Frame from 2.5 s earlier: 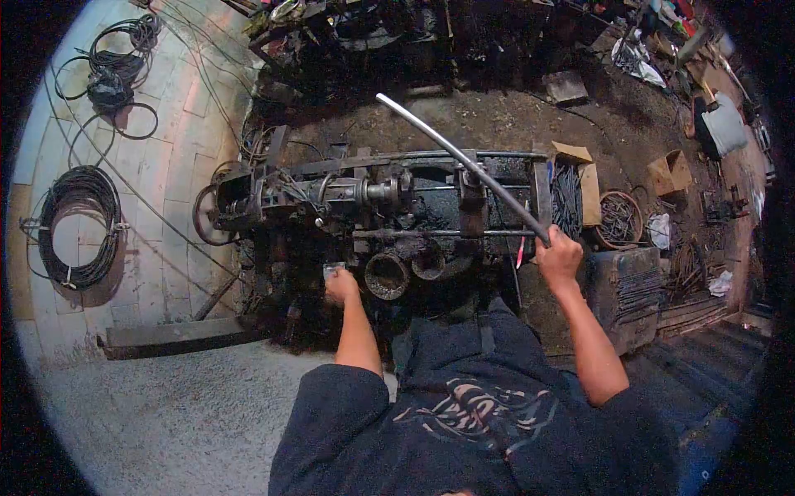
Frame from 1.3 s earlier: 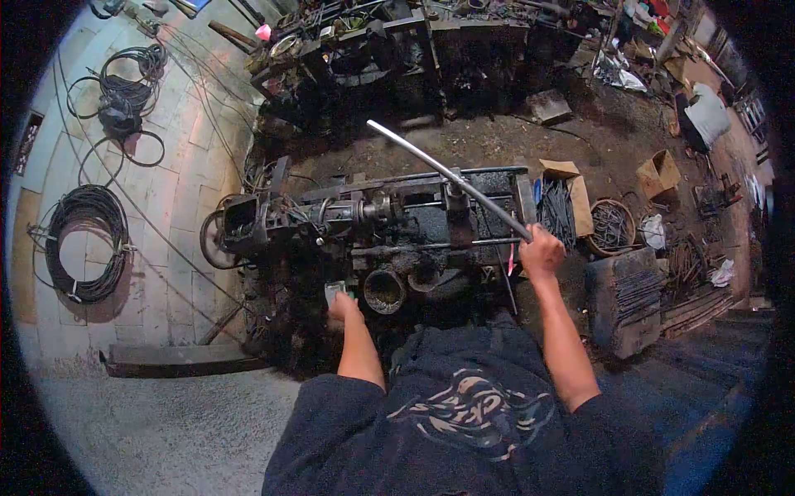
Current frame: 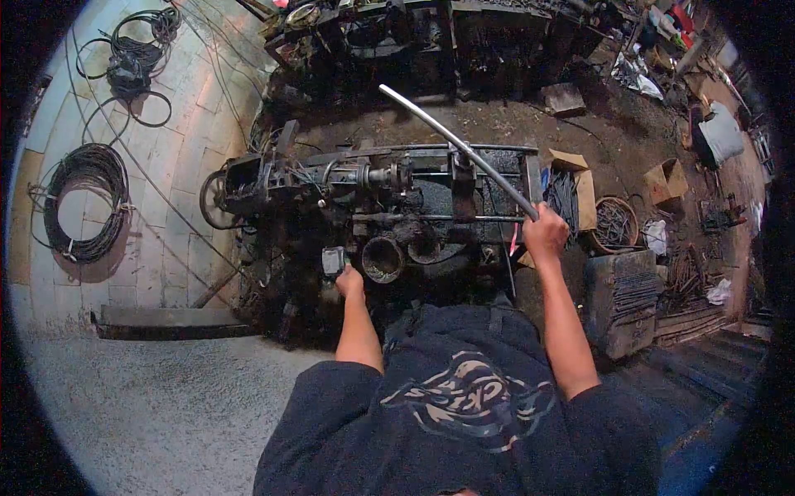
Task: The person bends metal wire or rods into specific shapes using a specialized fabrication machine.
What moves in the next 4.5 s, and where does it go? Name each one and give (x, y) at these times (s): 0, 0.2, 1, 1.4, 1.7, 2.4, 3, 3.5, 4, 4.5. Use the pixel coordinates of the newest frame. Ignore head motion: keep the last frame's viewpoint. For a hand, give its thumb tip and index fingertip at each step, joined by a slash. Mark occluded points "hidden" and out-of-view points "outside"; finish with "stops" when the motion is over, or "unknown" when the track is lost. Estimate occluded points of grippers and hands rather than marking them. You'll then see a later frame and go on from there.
red-handled brush: (514, 239) (514, 239) (514, 239) (514, 239) (514, 239) (514, 239) (514, 239) (514, 239) (517, 239) (512, 256)
right hand: (532, 207)/(538, 213) (532, 208)/(538, 213) (532, 206)/(538, 213) (532, 208)/(538, 212) (532, 206)/(537, 211) (531, 207)/(536, 211) (530, 208)/(536, 212) (528, 217)/(538, 217) (512, 239)/(518, 242) (523, 274)/(526, 270)

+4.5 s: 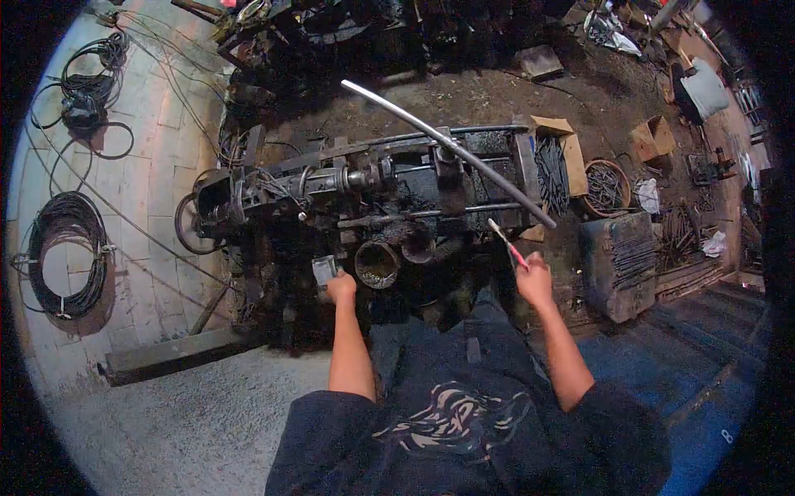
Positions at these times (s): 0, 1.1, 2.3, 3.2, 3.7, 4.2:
red-handled brush: (512, 247) (405, 195) (401, 192) (450, 218) (518, 221) (522, 227)
right hand: (525, 265)/(528, 260) (406, 199)/(404, 216) (400, 199)/(399, 213) (457, 228)/(454, 231) (518, 217)/(519, 218) (523, 201)/(525, 192)

